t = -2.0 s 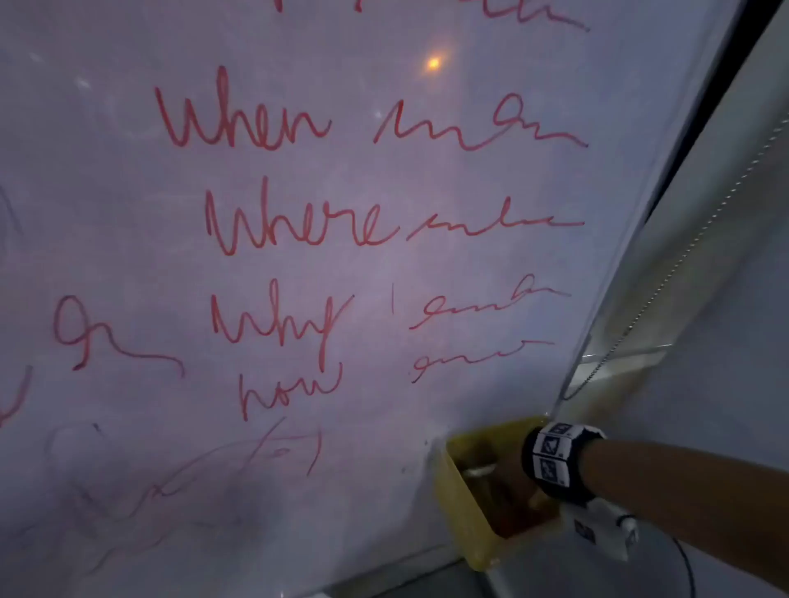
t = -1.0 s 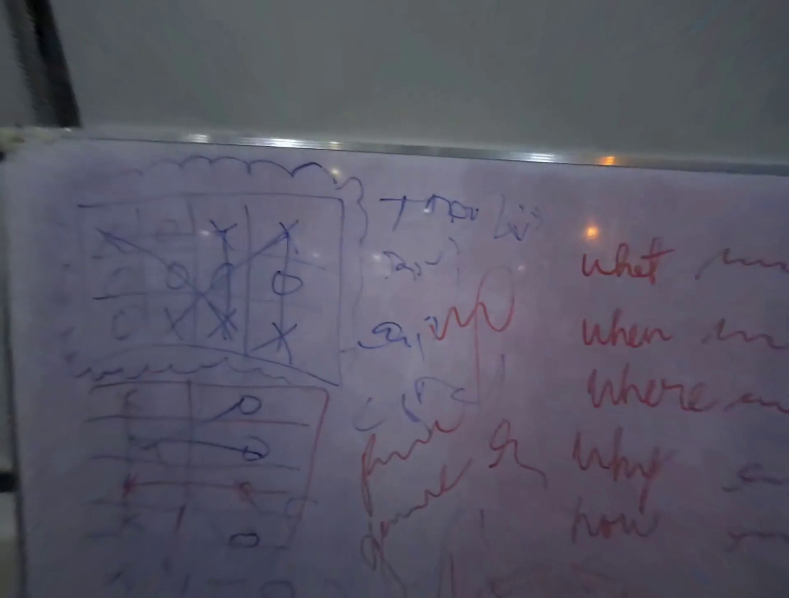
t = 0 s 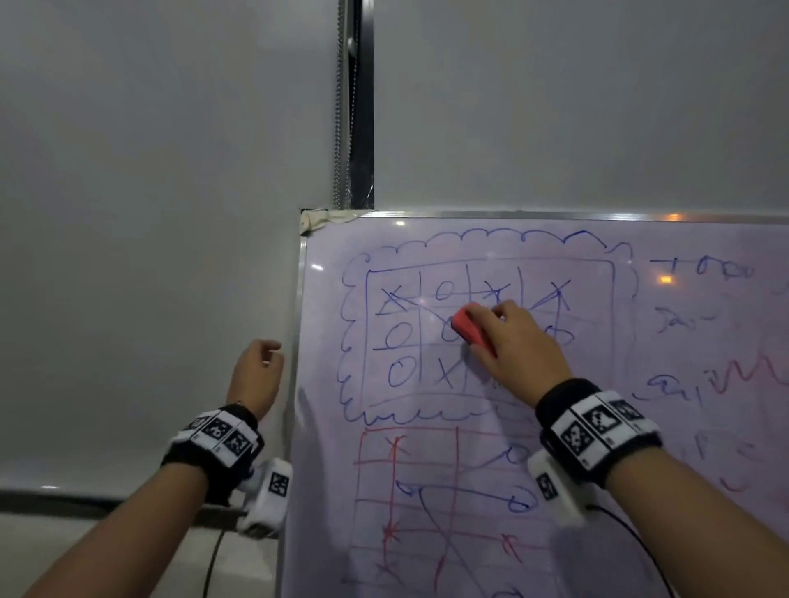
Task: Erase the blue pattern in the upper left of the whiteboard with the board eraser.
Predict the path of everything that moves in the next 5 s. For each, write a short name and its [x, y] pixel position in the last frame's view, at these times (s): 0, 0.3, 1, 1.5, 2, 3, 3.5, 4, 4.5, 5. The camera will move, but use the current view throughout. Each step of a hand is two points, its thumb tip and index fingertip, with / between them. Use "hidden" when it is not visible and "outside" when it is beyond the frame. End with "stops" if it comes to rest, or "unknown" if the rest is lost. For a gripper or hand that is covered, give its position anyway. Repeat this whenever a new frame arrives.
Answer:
red board eraser: [472, 330] [414, 295] [390, 246] [340, 290] [391, 264] [476, 241] [473, 243] [366, 310] [358, 384] [351, 422]
left hand: [276, 357]/[280, 350] [294, 339]/[304, 341] [293, 339]/[313, 349] [291, 340]/[311, 350] [290, 342]/[306, 349] [291, 342]/[302, 349] [290, 342]/[300, 348] [291, 341]/[305, 352] stops
right hand: [470, 341]/[468, 305] [421, 337]/[418, 302] [390, 272]/[392, 248] [348, 330]/[341, 290] [382, 286]/[395, 261] [475, 256]/[483, 226] [464, 259]/[479, 235] [376, 317]/[373, 305] [383, 385]/[355, 378] [368, 416]/[339, 416]

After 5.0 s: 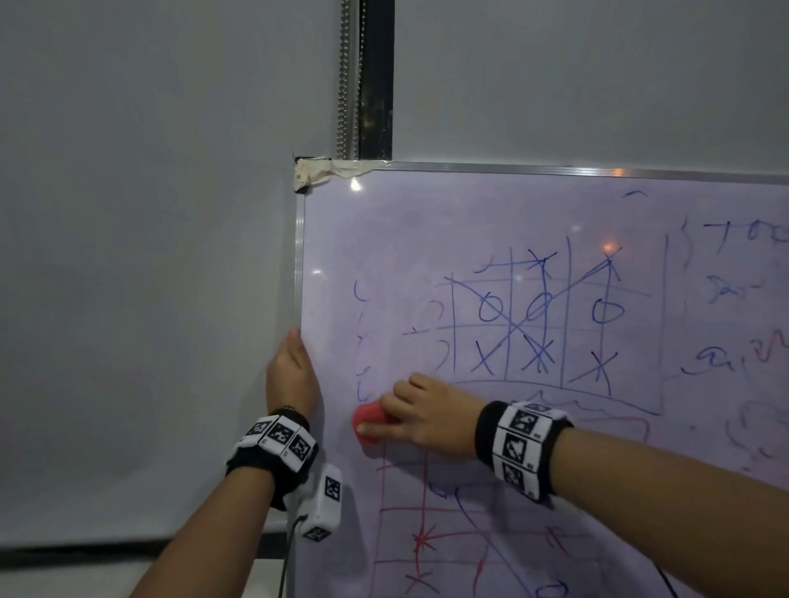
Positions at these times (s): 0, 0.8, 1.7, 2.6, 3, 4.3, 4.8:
red board eraser: [376, 423] [379, 225] [412, 447] [438, 228] [441, 384] [521, 228] [554, 231]
right hand: [397, 413]/[359, 416] [381, 235]/[375, 215] [438, 439]/[399, 444] [450, 239]/[441, 224] [458, 376]/[439, 372] [511, 252]/[510, 242] [550, 245]/[555, 219]

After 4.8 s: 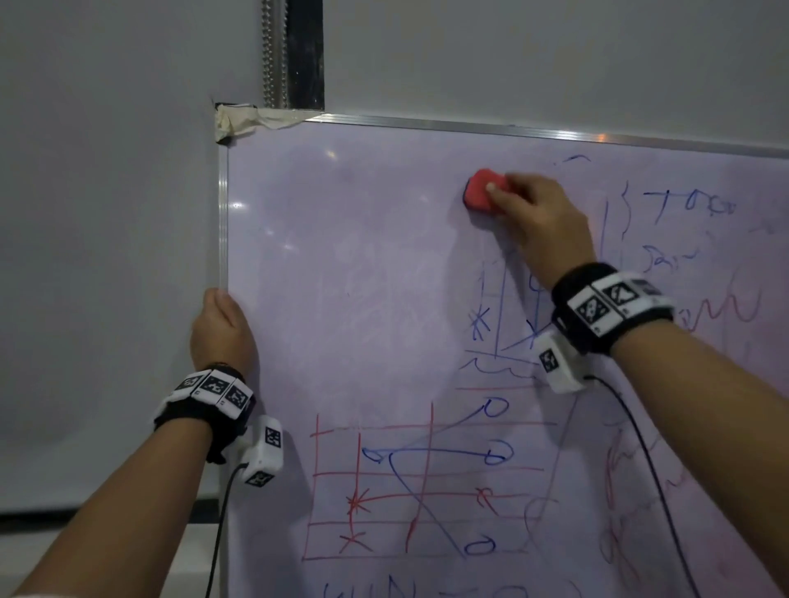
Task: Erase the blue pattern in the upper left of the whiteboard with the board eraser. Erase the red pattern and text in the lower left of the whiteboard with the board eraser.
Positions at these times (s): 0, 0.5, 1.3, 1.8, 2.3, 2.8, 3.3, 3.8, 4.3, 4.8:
red board eraser: [489, 194] [461, 349] [537, 207] [603, 177] [613, 165] [570, 206] [531, 305] [549, 372] [565, 327] [569, 403]
left hand: [214, 292]/[225, 308] [215, 291]/[226, 309] [212, 294]/[220, 314] [213, 271]/[211, 285] [290, 233]/[252, 202] [409, 270]/[405, 226] [408, 271]/[404, 228] [439, 273]/[439, 229] stops
right hand: [484, 208]/[492, 181] [486, 346]/[461, 332] [533, 223]/[532, 205] [596, 193]/[606, 163] [600, 177]/[623, 151] [565, 226]/[572, 220] [536, 317]/[526, 303] [570, 367]/[543, 362] [581, 341]/[569, 324] [583, 419]/[565, 395]

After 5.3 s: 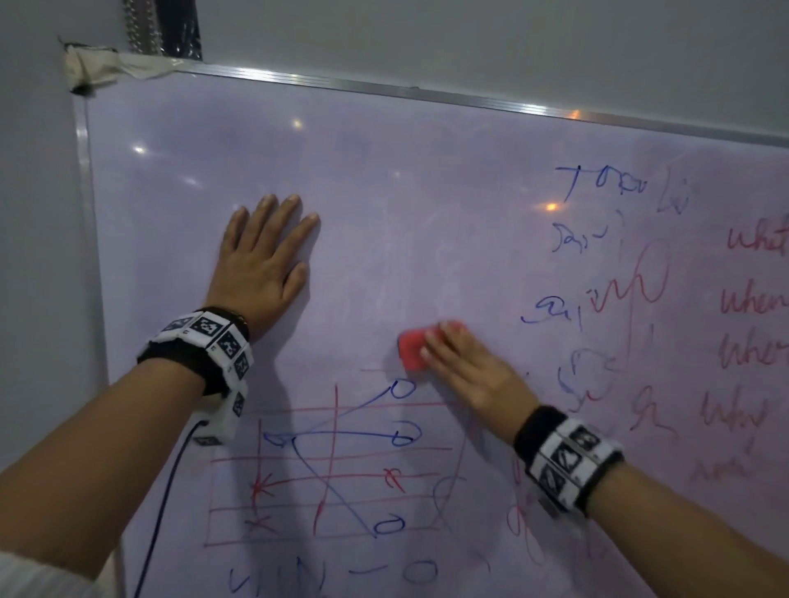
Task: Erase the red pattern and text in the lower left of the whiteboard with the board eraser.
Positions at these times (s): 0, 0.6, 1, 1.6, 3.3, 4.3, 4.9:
red board eraser: [424, 348] [396, 449] [471, 277] [472, 360] [410, 311] [317, 485] [349, 438]
left hand: [303, 257]/[308, 209] [246, 255]/[237, 206] [235, 256]/[226, 208] [236, 254]/[227, 206] [212, 290]/[205, 240] [197, 307]/[194, 259] [196, 310]/[194, 260]
right hand: [447, 353]/[426, 323] [411, 443]/[393, 437] [451, 297]/[463, 283] [452, 381]/[466, 357] [384, 354]/[393, 329] [315, 501]/[307, 485] [335, 452]/[339, 439]

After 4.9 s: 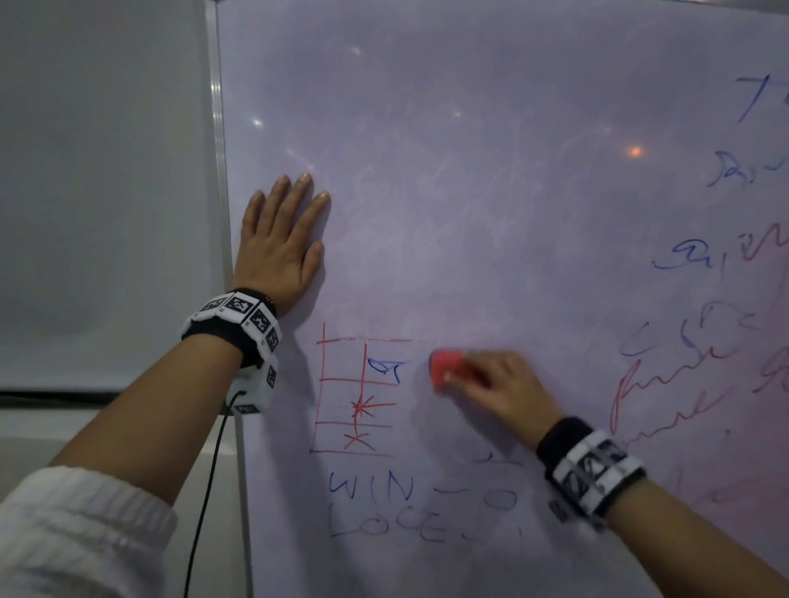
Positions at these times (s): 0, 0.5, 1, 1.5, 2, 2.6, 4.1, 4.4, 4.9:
red board eraser: [454, 370] [384, 456] [366, 436] [375, 318] [352, 300] [377, 271] [517, 508] [591, 303] [469, 376]
left hand: [314, 235]/[314, 183] [314, 233]/[314, 181] [317, 233]/[315, 184] [303, 252]/[309, 204] [299, 251]/[304, 208] [299, 250]/[304, 207] [373, 236]/[377, 188] stops
right hand: [442, 381]/[442, 370] [410, 473]/[381, 459] [389, 464]/[354, 438] [364, 339]/[364, 332] [349, 324]/[341, 295] [363, 297]/[363, 278] [542, 522]/[518, 518] [575, 319]/[582, 298] [470, 393]/[463, 374]

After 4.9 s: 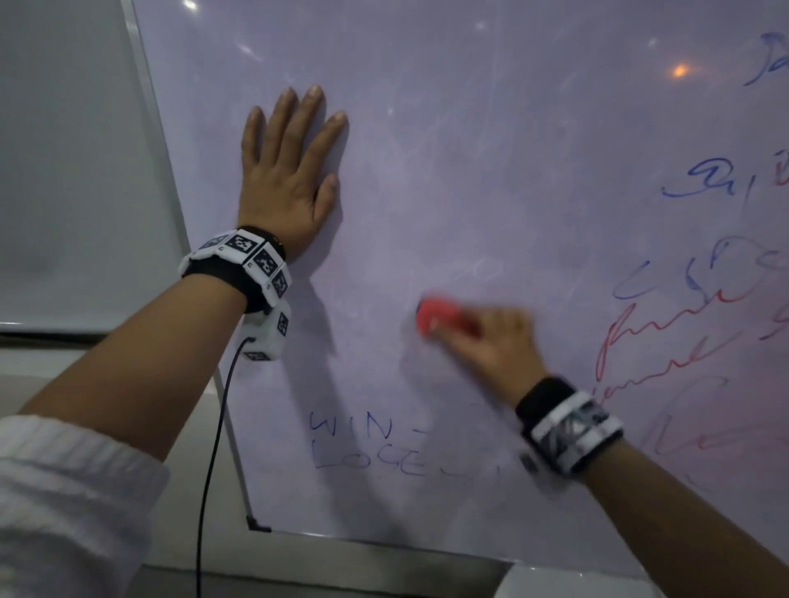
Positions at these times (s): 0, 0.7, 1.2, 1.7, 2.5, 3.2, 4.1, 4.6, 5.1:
red board eraser: [444, 319] [339, 355] [313, 374] [313, 414] [363, 443] [410, 365] [436, 458] [393, 449] [465, 486]
left hand: [333, 163]/[333, 103] [280, 231]/[279, 180] [281, 231]/[279, 179] [279, 230]/[279, 180] [281, 232]/[280, 178] [281, 231]/[278, 175] [410, 229]/[421, 181] stops
right hand: [445, 337]/[438, 318] [356, 372]/[328, 360] [333, 392]/[304, 379] [337, 426]/[309, 417] [375, 448]/[359, 450] [416, 371]/[401, 359] [457, 461]/[434, 465] [420, 469]/[393, 465] [484, 495]/[471, 494]

